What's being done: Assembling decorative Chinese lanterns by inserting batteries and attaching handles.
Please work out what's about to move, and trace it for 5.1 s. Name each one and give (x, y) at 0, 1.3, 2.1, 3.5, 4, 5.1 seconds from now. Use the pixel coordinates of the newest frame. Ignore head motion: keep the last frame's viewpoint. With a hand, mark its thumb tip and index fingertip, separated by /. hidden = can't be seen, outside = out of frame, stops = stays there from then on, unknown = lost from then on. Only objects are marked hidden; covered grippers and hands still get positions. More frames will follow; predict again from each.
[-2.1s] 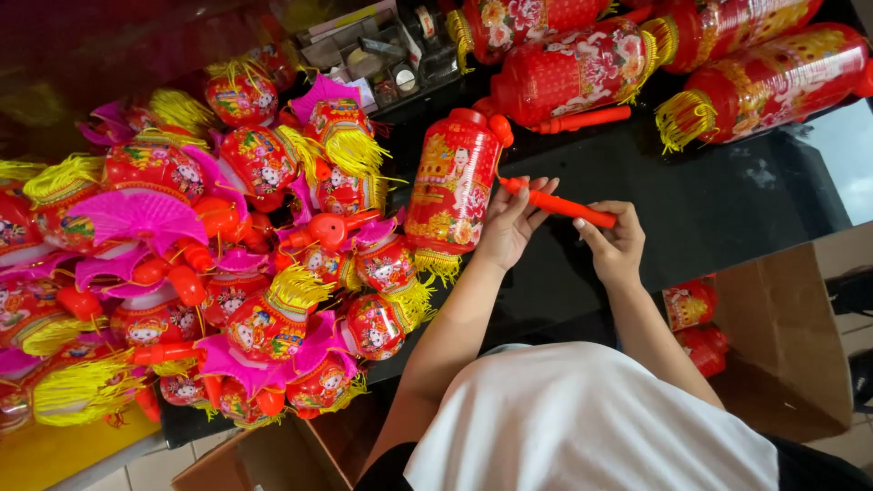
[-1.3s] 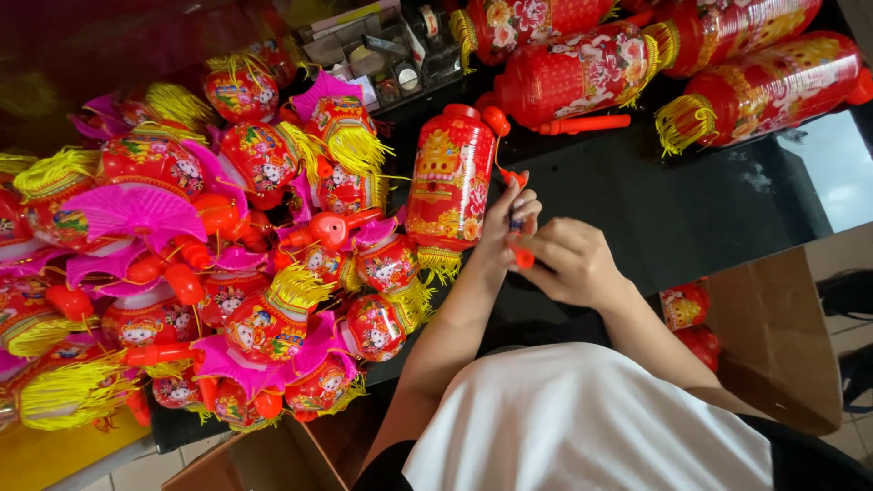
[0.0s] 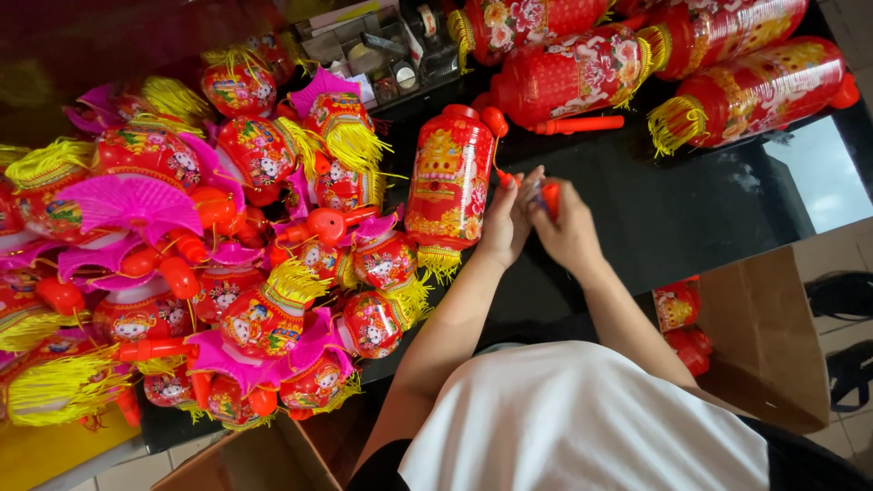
red plastic lantern handle: (536, 192) (552, 215) (547, 209) (547, 207) (543, 206) (540, 207)
right hand: (532, 208)/(543, 181) (551, 231)/(566, 227) (558, 223)/(561, 213) (560, 219)/(564, 221) (552, 222)/(560, 218) (548, 220)/(558, 217)

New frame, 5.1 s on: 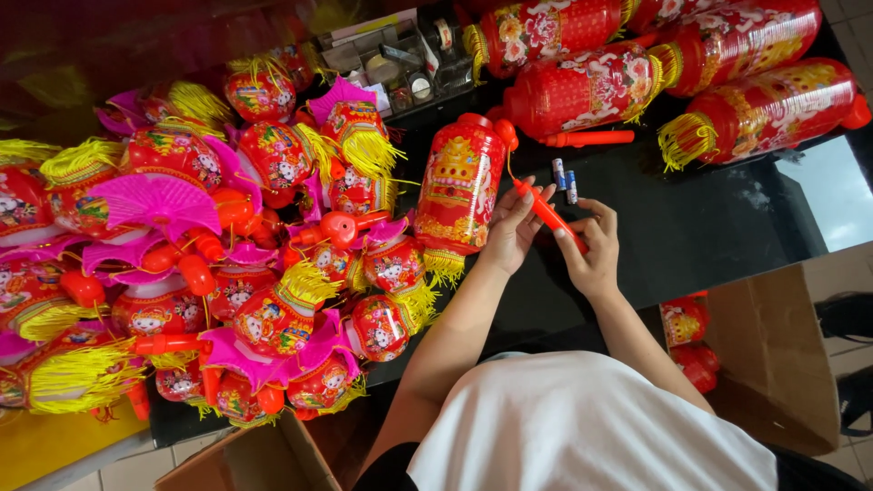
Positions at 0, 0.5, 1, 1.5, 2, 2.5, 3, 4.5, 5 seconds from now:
red cylindrical lantern with yellow tassel: (458, 187) (458, 187) (458, 187) (458, 187) (458, 187) (458, 187) (458, 187) (474, 176) (485, 196)
red plastic lantern handle: (550, 215) (548, 213) (549, 214) (547, 213) (547, 216) (549, 216) (550, 218) (568, 208) (557, 205)
left hand: (530, 194)/(532, 178) (530, 194)/(531, 178) (529, 194)/(531, 178) (529, 194)/(532, 178) (530, 194)/(532, 179) (529, 195)/(530, 180) (529, 196)/(531, 180) (512, 229)/(451, 173) (518, 233)/(441, 196)
right hand: (557, 229)/(568, 226) (561, 227)/(566, 230) (564, 226)/(571, 232) (557, 228)/(570, 228) (554, 231)/(568, 229) (551, 231)/(569, 225) (549, 231)/(571, 223) (577, 230)/(582, 214) (571, 229)/(565, 209)

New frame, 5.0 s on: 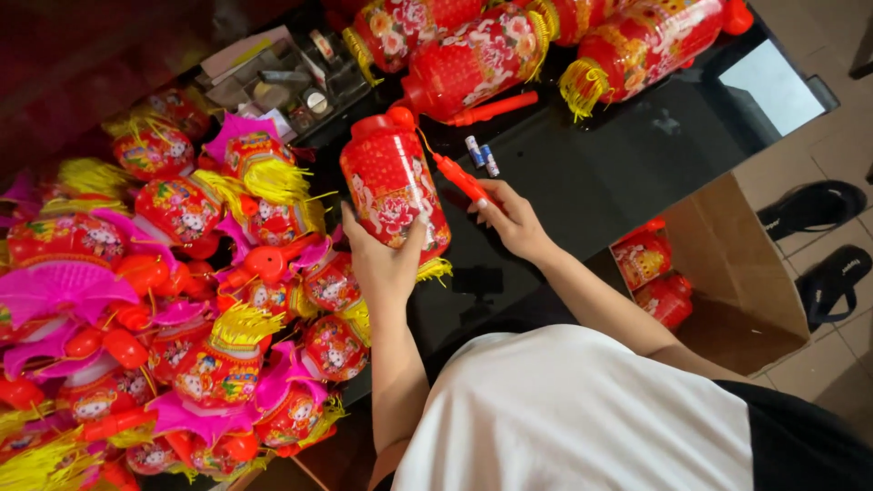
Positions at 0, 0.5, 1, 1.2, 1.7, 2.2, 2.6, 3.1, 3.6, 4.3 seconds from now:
red cylindrical lantern with yellow tassel: (394, 191) (434, 184) (533, 205) (625, 207) (737, 238) (719, 247) (679, 257) (665, 234) (651, 236) (651, 236)
red plastic lantern handle: (462, 181) (490, 177) (585, 164) hidden hidden hidden (699, 275) hidden hidden hidden
left hand: (421, 220)/(342, 204) (447, 241)/(383, 188) (507, 258)/(477, 195) (592, 251)/(587, 190) (719, 255)/(690, 208) (707, 271)/(691, 218) (663, 279)/(656, 249) (634, 270)/(651, 245) (694, 273)/(702, 244) (431, 178)/(415, 159)
right hand: (481, 201)/(472, 184) (496, 196)/(485, 183) (573, 198)/(553, 189) (677, 216)/(641, 192) (770, 258)/(743, 230) (743, 249)/(718, 238) (690, 253)/(676, 262) (684, 249)/(712, 261) (738, 218)/(768, 214) (660, 15)/(737, 24)

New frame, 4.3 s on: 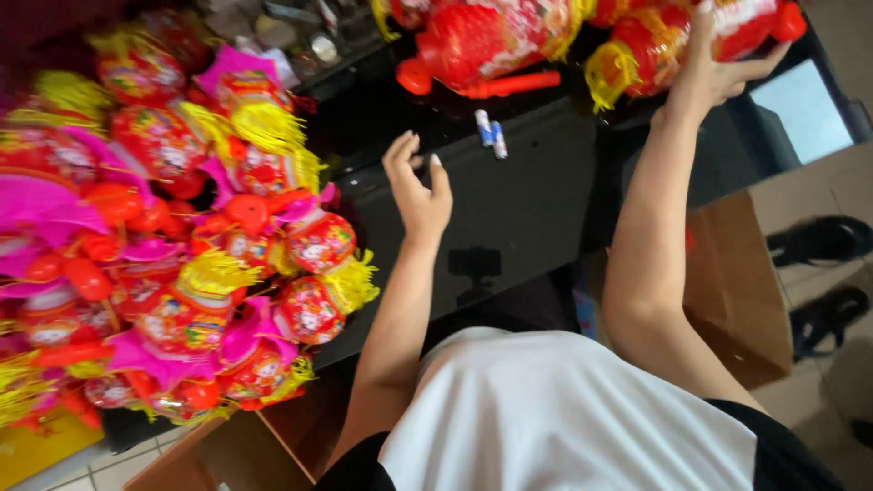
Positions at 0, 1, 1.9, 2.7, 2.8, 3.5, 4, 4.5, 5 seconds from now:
red cylindrical lantern with yellow tassel: (689, 38) (653, 117) (444, 118) (428, 128) stops
left hand: (430, 160)/(416, 138) (454, 166)/(413, 126) (384, 152)/(402, 154) (427, 179)/(397, 157) (425, 174)/(396, 156) (417, 172)/(397, 160) stops
right hand: (705, 19)/(786, 43) (624, 211)/(765, 131) (516, 190)/(530, 102) (476, 157)/(451, 101) (475, 154)/(448, 99) (484, 137)/(444, 119) (477, 141)/(443, 114) (481, 132)/(440, 120) (482, 132)/(444, 121)

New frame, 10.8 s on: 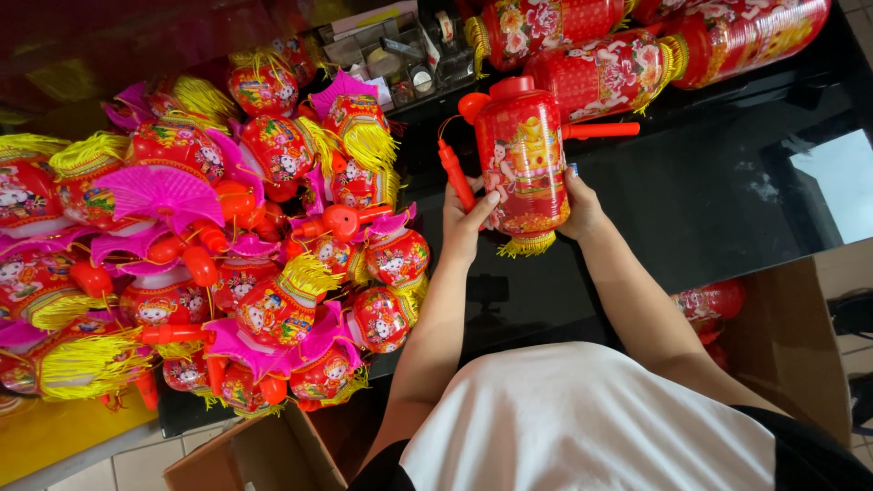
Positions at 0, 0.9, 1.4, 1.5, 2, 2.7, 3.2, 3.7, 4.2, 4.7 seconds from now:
red cylindrical lantern with yellow tassel: (521, 161) (522, 162) (521, 161) (521, 161) (522, 162) (522, 166) (498, 163) (455, 173) (449, 167) (449, 167)
red plastic lantern handle: (456, 176) (456, 177) (457, 177) (457, 176) (455, 177) (444, 181) (502, 197) (508, 184) (499, 175) (502, 174)
left hand: (495, 195)/(475, 185) (494, 195)/(476, 184) (495, 195)/(474, 183) (494, 194)/(475, 183) (484, 188)/(474, 182) (479, 184)/(463, 187) (522, 203)/(521, 177) (527, 175)/(533, 163) (519, 178)/(521, 156) (501, 175)/(521, 162)
right hand: (569, 170)/(530, 163) (570, 169)/(530, 165) (570, 169)/(529, 167) (570, 169)/(530, 167) (570, 169)/(530, 166) (562, 178)/(533, 144) (544, 184)/(526, 144) (557, 167)/(527, 159) (523, 185)/(516, 198) (525, 191)/(520, 192)

